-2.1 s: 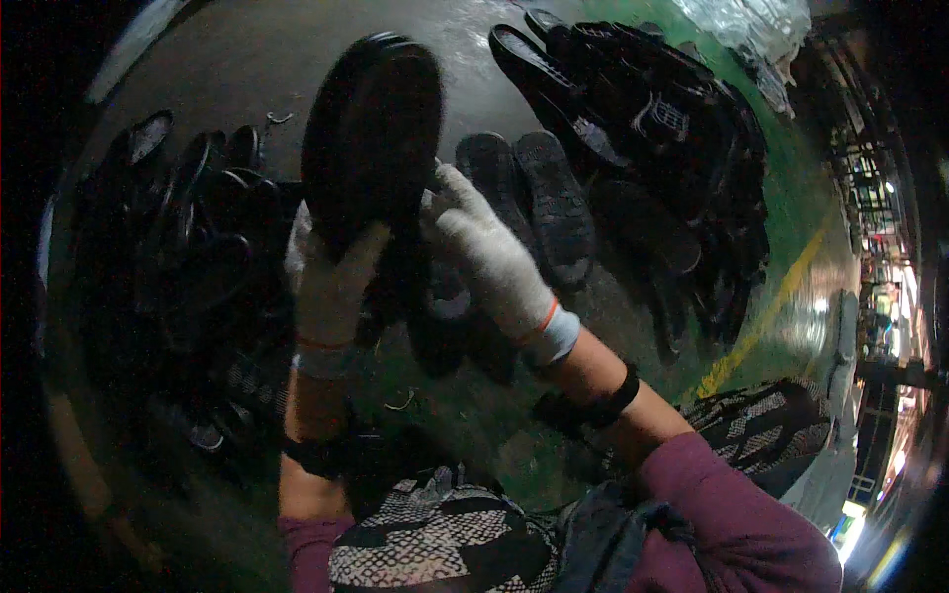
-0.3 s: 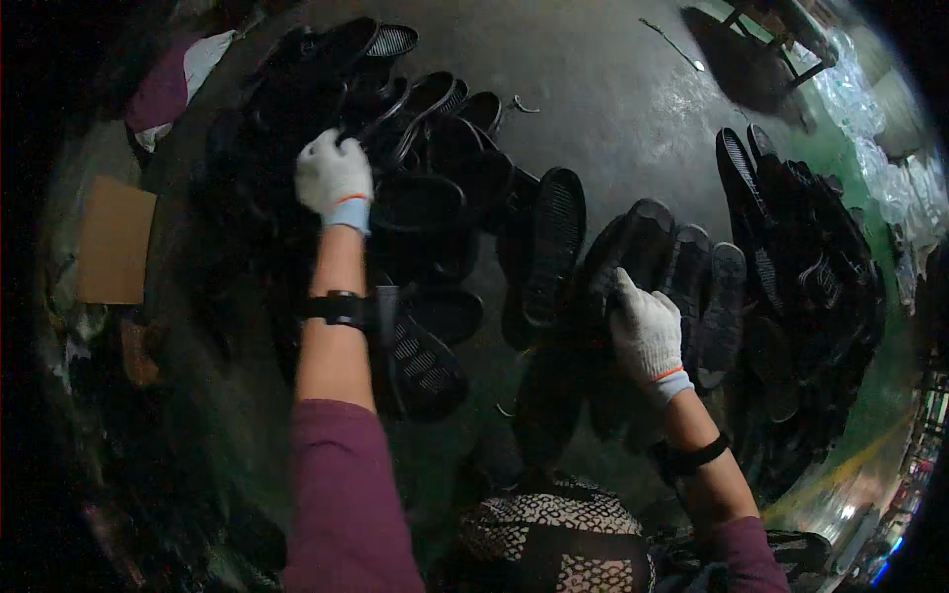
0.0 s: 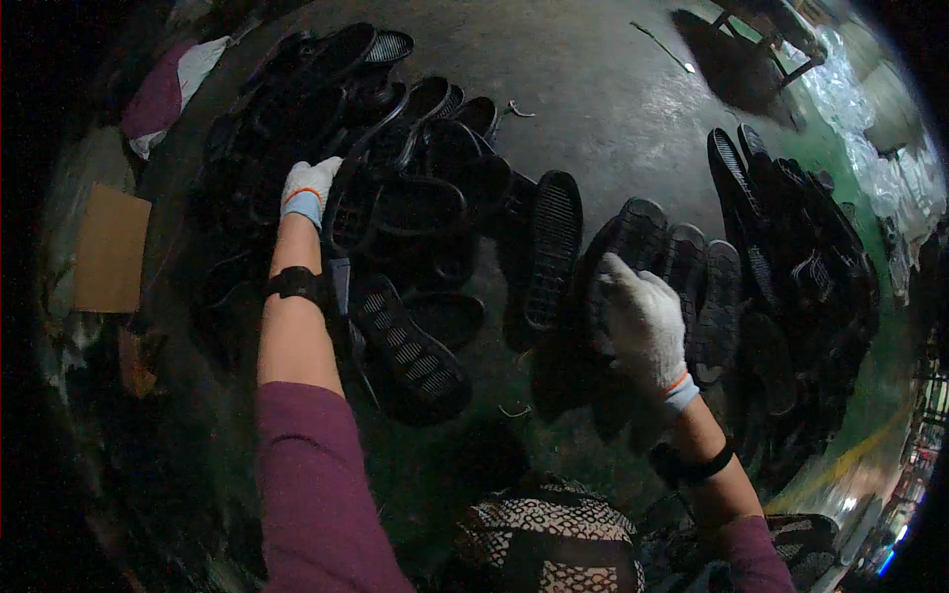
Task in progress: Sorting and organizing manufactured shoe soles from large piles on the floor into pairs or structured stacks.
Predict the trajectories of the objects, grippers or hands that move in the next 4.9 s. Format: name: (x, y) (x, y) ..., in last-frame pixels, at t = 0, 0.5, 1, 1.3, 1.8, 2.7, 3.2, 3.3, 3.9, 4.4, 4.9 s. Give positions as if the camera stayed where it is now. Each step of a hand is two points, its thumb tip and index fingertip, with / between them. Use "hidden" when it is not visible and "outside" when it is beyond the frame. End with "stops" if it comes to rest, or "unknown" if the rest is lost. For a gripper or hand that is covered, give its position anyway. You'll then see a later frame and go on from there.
black rubber sole: (314, 148) (577, 179) (788, 282) (766, 274) (643, 220) (676, 318) (666, 307) (655, 302) (702, 276) stops
black rubber sole: hidden hidden (437, 107) (475, 115) (611, 228) (658, 327) hidden hidden hidden hidden hidden
black rubber sole: (552, 248) (552, 248) (552, 248) (552, 248) (552, 248) (552, 248) (562, 213) (559, 209) (590, 181) (642, 163) (636, 179)
black rubber sole: hidden hidden hidden hidden hidden hidden (411, 138) (411, 138) (411, 138) (499, 151) (613, 185)
left hand: (332, 159)/(309, 164) (524, 266)/(518, 245) (436, 116)/(403, 114) (462, 126)/(480, 137) (583, 277)/(583, 261) (504, 230)/(503, 218) (544, 242)/(532, 224) (535, 240)/(525, 218) (383, 151)/(357, 136) (484, 169)/(494, 168) (578, 232)/(576, 224)
right hand: (609, 300)/(609, 257) (590, 230)/(590, 199) (837, 319)/(783, 244) (800, 285)/(757, 244) (617, 271)/(665, 238) (679, 320)/(662, 281) (679, 299)/(671, 266) (670, 295)/(662, 258) (601, 226)/(605, 228) (673, 191)/(628, 166) (612, 228)/(644, 202)

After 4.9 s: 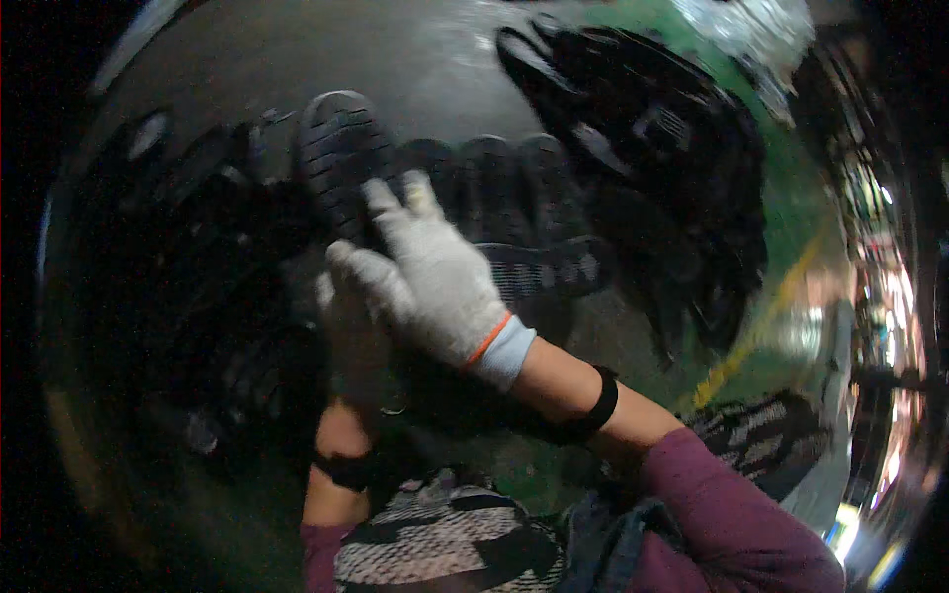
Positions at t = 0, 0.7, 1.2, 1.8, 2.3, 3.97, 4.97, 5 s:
black rubber sole: (350, 170) (476, 180) (489, 183) stops
black rubber sole: (335, 190) (471, 197) hidden hidden hidden hidden hidden hidden
black rubber sole: hidden hidden (198, 249) (196, 190) (232, 210) (267, 142) (496, 130) (496, 136)
left hand: (337, 260)/(340, 243) (419, 164)/(429, 150) (177, 258)/(170, 236) (189, 236)/(175, 227) (246, 268)/(215, 244) (289, 246)/(300, 223) (449, 157)/(437, 123) (456, 164)/(439, 130)
right hand: (346, 257)/(386, 184) (535, 170)/(541, 143) (529, 136)/(536, 107) (376, 214)/(367, 191) (328, 264)/(320, 240) (400, 183)/(370, 188) (546, 135)/(543, 113) (555, 139)/(551, 117)

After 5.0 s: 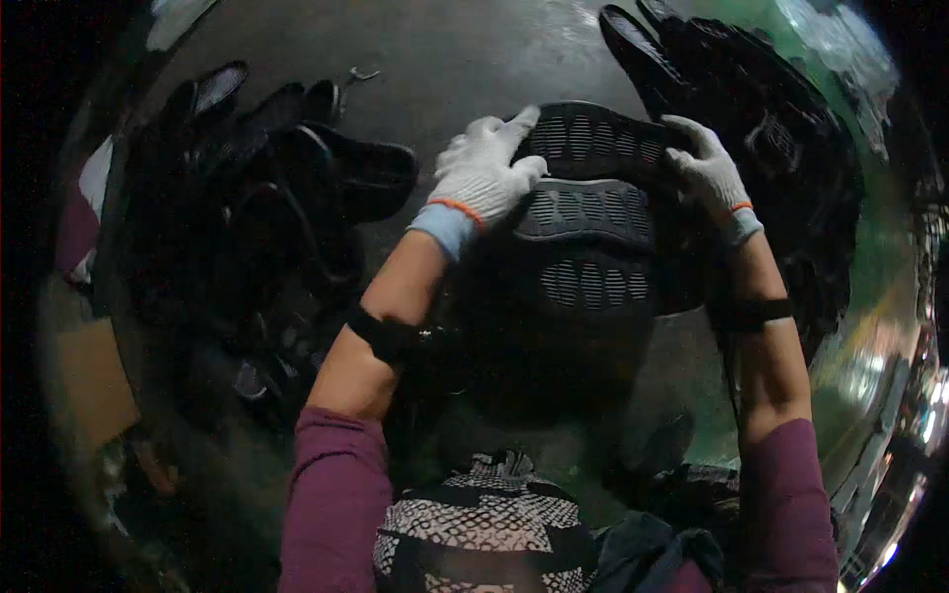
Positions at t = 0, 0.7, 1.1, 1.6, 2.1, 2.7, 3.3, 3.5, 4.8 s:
black rubber sole: (596, 144) (600, 164) (600, 164) (600, 164) (600, 164) hidden hidden hidden hidden
black rubber sole: (322, 200) (326, 186) (392, 115) (357, 132) (428, 197) (624, 147) (604, 154) stops
black rubber sole: (371, 175) (371, 175) (343, 156) (363, 197) (414, 202) (603, 158) hidden hidden hidden
black rubber sole: hidden hidden hidden hidden hidden hidden hidden (259, 254) (353, 155)
left hand: (536, 168)/(515, 119) (350, 221)/(325, 203) (363, 173)/(317, 192) (340, 219)/(357, 203) (399, 270)/(407, 243) (547, 93)/(552, 88) (335, 163)/(308, 150) (240, 283)/(210, 272) (333, 183)/(319, 161)
right hand: (666, 150)/(662, 120) (415, 190)/(424, 140) (476, 180)/(463, 147) (415, 223)/(450, 122) (466, 285)/(521, 190) (718, 154)/(724, 140) (699, 148)/(737, 129) (678, 137)/(705, 104) (459, 246)/(457, 212)

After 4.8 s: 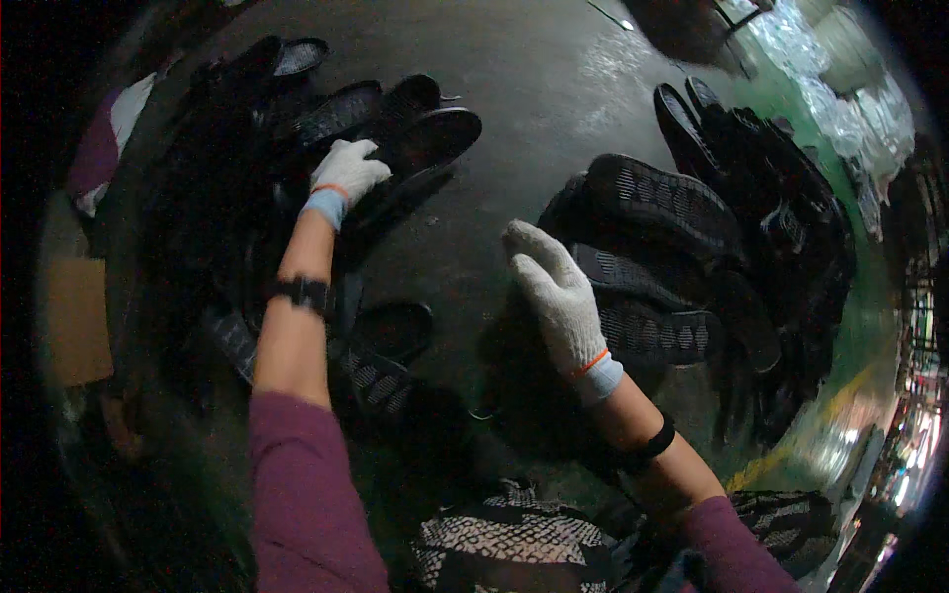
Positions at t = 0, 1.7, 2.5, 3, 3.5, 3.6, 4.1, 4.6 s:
black rubber sole: (415, 151) (663, 240) (643, 241) stops
black rubber sole: (371, 374) (371, 374) (371, 374) (408, 358) (413, 245) (398, 256) stops
black rubber sole: hidden (356, 198) (356, 198) (397, 188) (420, 197) stops
dark grey rubber sole: (231, 341) (231, 341) (231, 341) (231, 341) (251, 320) (255, 315) (231, 304) (244, 340)
left hand: (385, 175)/(373, 150) (562, 190)/(545, 175) (312, 217)/(290, 220) (387, 226)/(357, 206) (276, 281)/(257, 265) (254, 310)/(224, 314) (251, 316)/(230, 320) (271, 347)/(255, 342)
right hand: (519, 259)/(518, 227) (703, 263)/(710, 239) (708, 231)/(729, 200) (419, 389)/(385, 362) (492, 176)/(511, 144) (498, 158)/(528, 119) (431, 318)/(423, 282) (427, 342)/(417, 310)

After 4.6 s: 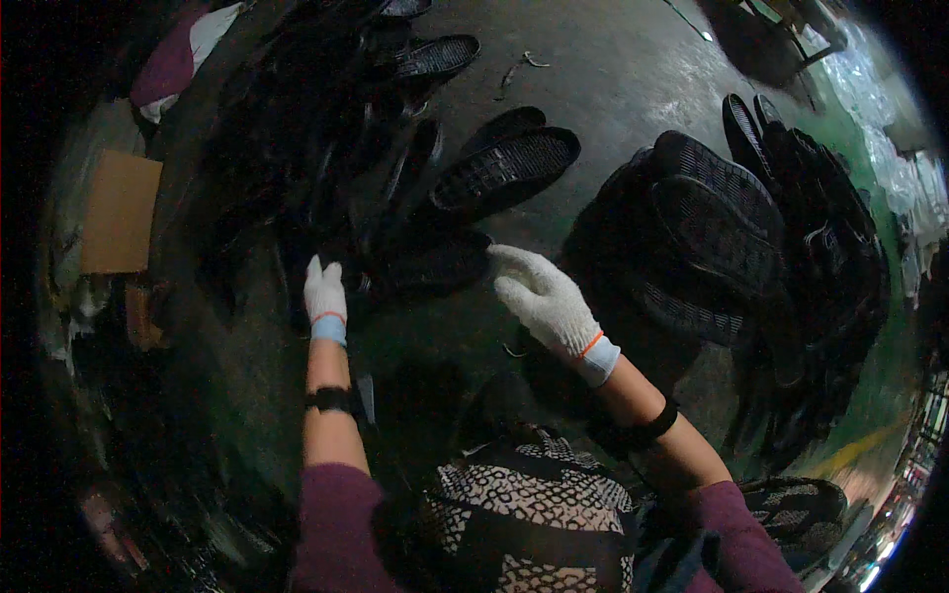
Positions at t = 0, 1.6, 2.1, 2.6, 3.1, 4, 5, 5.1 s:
black rubber sole: (503, 172) (655, 150) (767, 234) (683, 267) (694, 272) stops
black rubber sole: hidden hidden hidden hidden (398, 149) (472, 195) (563, 134) (571, 140)
black rubber sole: (411, 170) (411, 170) (411, 170) (411, 170) (411, 170) (492, 201) (552, 144) (560, 147)
left hand: (334, 262)/(318, 255) (593, 218)/(595, 195) (633, 253)/(678, 227) (467, 161)/(473, 142) (399, 177)/(373, 177) (466, 210)/(463, 206) (525, 181)/(568, 178) (520, 198)/(543, 210)
right hand: (501, 283)/(498, 253) (608, 188)/(674, 142) (652, 284)/(675, 243) (654, 330)/(677, 310) (697, 383)/(685, 371) (560, 267)/(557, 256) (543, 204)/(578, 153) (545, 201)/(582, 159)

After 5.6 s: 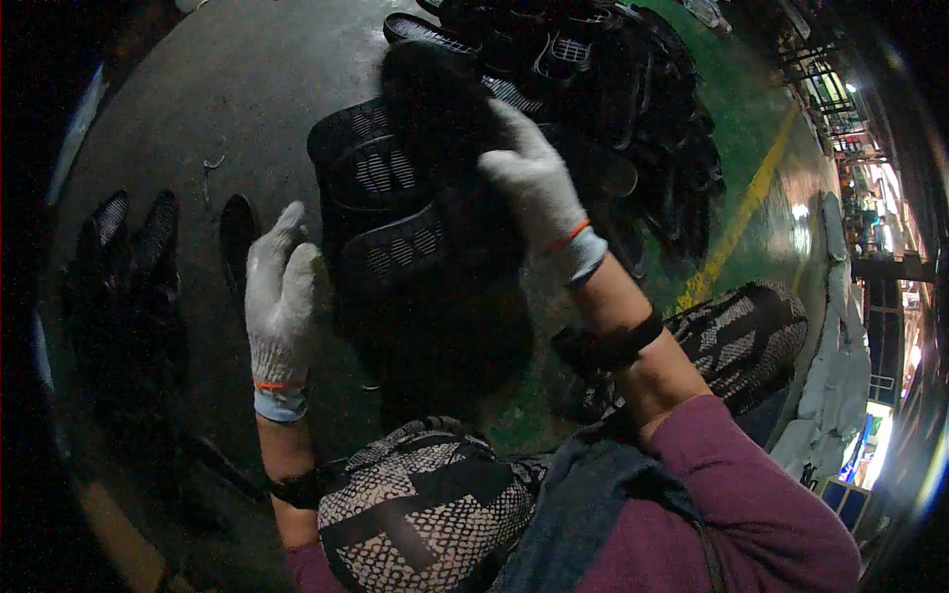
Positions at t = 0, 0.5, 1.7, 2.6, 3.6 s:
black rubber sole: (239, 240) (239, 240) (336, 267) (270, 124) (422, 146)
black rubber sole: (449, 133) (495, 134) (502, 111) stops
black rubber sole: hidden hidden (228, 452) (248, 231) (405, 166)
left hand: (307, 246)/(302, 211) (261, 316)/(249, 305) (229, 460)/(219, 468) (256, 243)/(258, 241) (380, 152)/(393, 124)
right hand: (487, 157)/(484, 104) (515, 126)/(510, 104) (345, 237)/(316, 213) (287, 190)/(304, 121) (429, 170)/(387, 154)

